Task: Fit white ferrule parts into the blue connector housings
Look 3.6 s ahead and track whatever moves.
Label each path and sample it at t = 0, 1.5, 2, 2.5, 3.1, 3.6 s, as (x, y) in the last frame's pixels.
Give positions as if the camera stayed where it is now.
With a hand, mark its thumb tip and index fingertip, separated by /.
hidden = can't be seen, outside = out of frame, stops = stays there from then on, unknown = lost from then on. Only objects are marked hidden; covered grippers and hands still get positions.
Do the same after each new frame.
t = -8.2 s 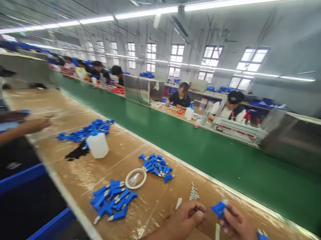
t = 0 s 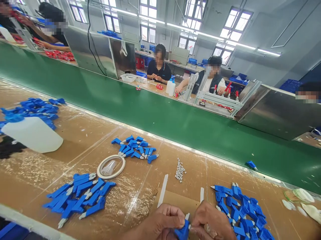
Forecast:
blue connector housing with white tip: (183, 231) (159, 158) hidden hidden hidden hidden
blue connector housing with white tip: (251, 165) (251, 165) (251, 165) (234, 162) (208, 211) (186, 197)
left hand: (185, 222)/(181, 227) (159, 157)/(160, 158) (164, 155)/(161, 159) (188, 190)/(191, 186) (190, 195)/(187, 197) (176, 188)/(178, 189)

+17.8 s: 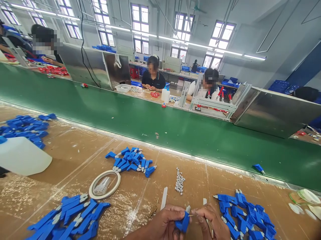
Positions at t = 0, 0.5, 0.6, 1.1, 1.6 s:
left hand: (186, 212)/(189, 223) (185, 212)/(189, 223) (184, 212)/(189, 222) (181, 209)/(186, 217) (181, 209)/(186, 217)

